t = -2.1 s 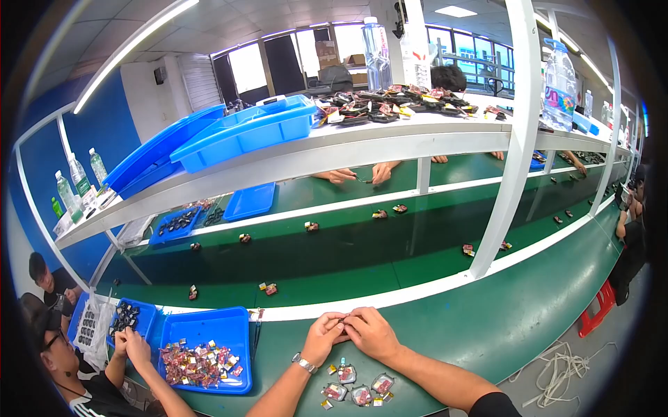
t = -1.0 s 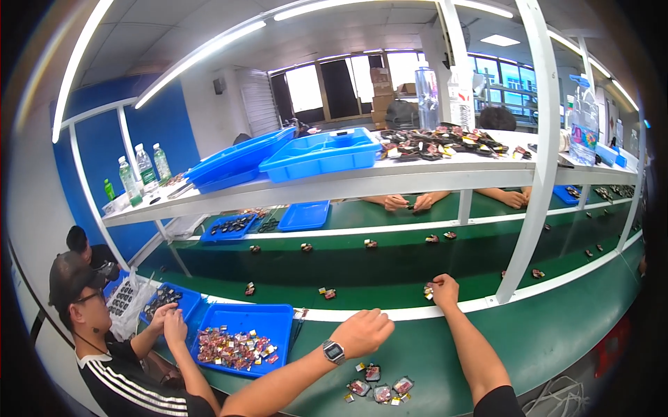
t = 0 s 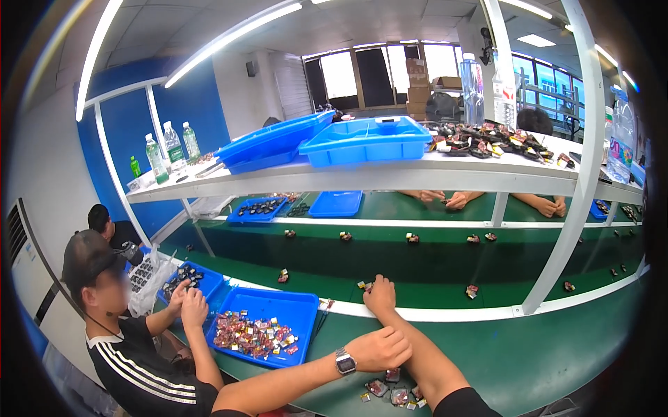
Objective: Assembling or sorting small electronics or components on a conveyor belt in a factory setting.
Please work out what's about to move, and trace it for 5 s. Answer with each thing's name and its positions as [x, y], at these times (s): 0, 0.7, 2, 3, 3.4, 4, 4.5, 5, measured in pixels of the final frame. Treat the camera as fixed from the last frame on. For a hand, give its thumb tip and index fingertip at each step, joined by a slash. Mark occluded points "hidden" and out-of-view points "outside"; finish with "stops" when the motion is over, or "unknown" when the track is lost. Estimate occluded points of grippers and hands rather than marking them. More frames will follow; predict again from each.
small black casing with red circuit board and battery: [368, 287] [431, 316] [421, 320] [427, 319] stops
left hand: [396, 353]/[399, 347] [400, 324]/[399, 319] [400, 340]/[407, 328] [397, 334]/[404, 328] stops
right hand: [364, 294]/[377, 283] [416, 331]/[421, 309] [411, 339]/[411, 334] [404, 340]/[403, 334] [402, 342]/[401, 335] [403, 342]/[401, 334] [410, 337]/[409, 330] [406, 339]/[407, 331]

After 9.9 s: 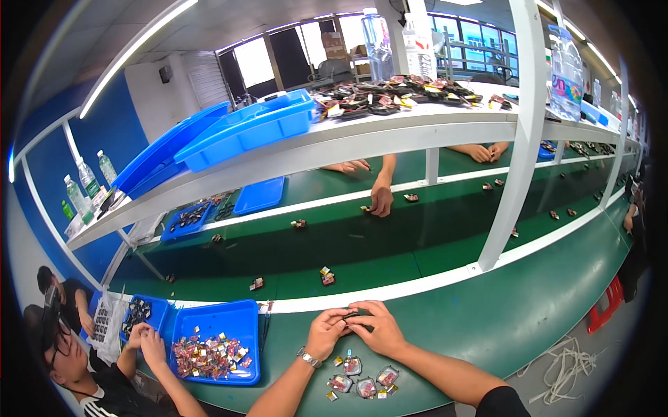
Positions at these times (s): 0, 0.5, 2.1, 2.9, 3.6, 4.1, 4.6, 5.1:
right hand: [353, 327]/[349, 321] [353, 328]/[350, 322] [355, 327]/[353, 319] [354, 324]/[354, 318] [351, 325]/[353, 321] [362, 323]/[357, 317] stops

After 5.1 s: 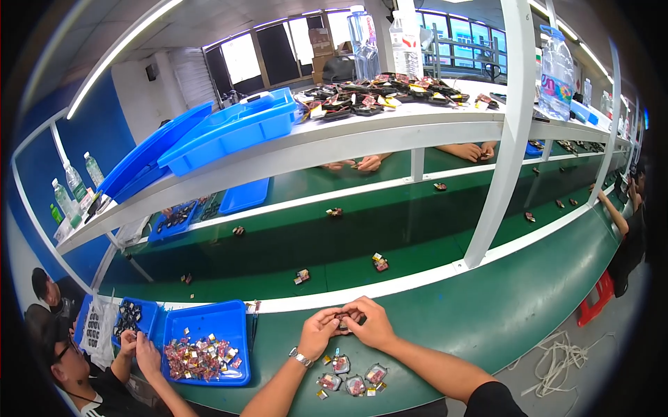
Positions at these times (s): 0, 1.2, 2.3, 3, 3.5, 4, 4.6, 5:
small black casing with red circuit board and battery: [343, 321] [444, 249] stops
small black casing with red circuit board and battery: [381, 265] [405, 255] [332, 321] [342, 320] stops
left hand: [336, 320]/[341, 310] [344, 309]/[349, 304] [331, 319]/[335, 309] [337, 321]/[342, 311] [340, 328]/[344, 312] [335, 322]/[340, 312] stops
right hand: [346, 318]/[346, 311] [407, 261]/[414, 248] [342, 323]/[339, 316] [350, 327]/[348, 321] [347, 328]/[345, 324] [344, 328]/[342, 322] [340, 328]/[337, 321] [338, 330]/[332, 323]

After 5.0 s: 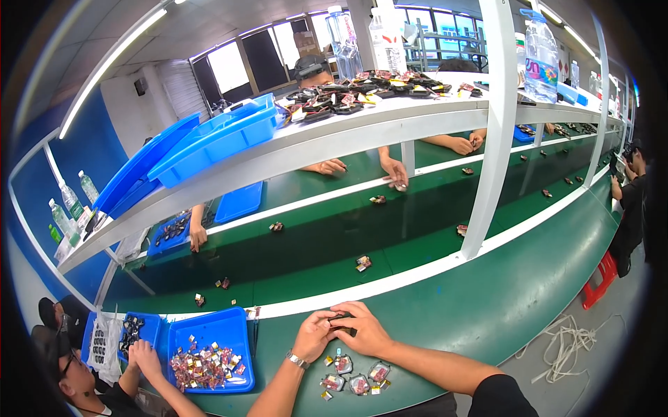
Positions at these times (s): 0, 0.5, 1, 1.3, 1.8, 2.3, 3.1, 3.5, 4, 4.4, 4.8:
small black casing with red circuit board and battery: [339, 321] [345, 313] [329, 321] [328, 324] [334, 324] [329, 329] [397, 279] [431, 250] stops
small black casing with red circuit board and battery: [363, 263] [363, 263] [363, 263] [363, 263] [363, 263] [363, 263] [397, 256] [380, 275] [318, 332] stops
right hand: [338, 331]/[332, 324] [340, 327]/[334, 319] [341, 324]/[341, 319] [343, 324]/[342, 317] [343, 327]/[342, 321] [345, 326]/[344, 319] [400, 249]/[414, 233] [380, 276]/[384, 254] [350, 327]/[349, 320] [348, 326]/[343, 317] [349, 324]/[344, 317]

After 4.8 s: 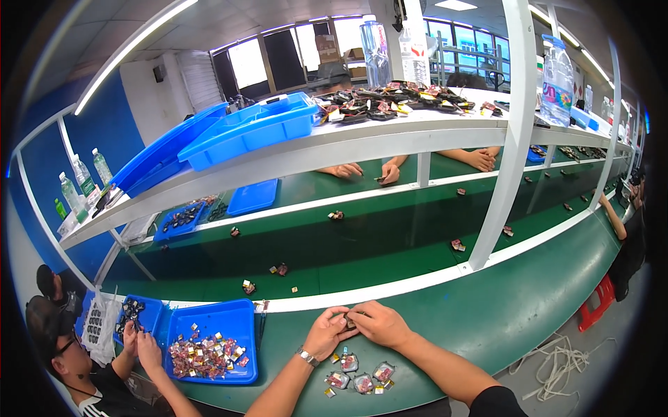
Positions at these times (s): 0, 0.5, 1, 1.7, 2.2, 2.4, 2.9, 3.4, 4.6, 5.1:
small black casing with red circuit board and battery: [349, 321] [354, 317] [363, 316] [369, 315] [374, 314] [374, 312] [373, 311] [372, 308] [367, 312] [374, 317]

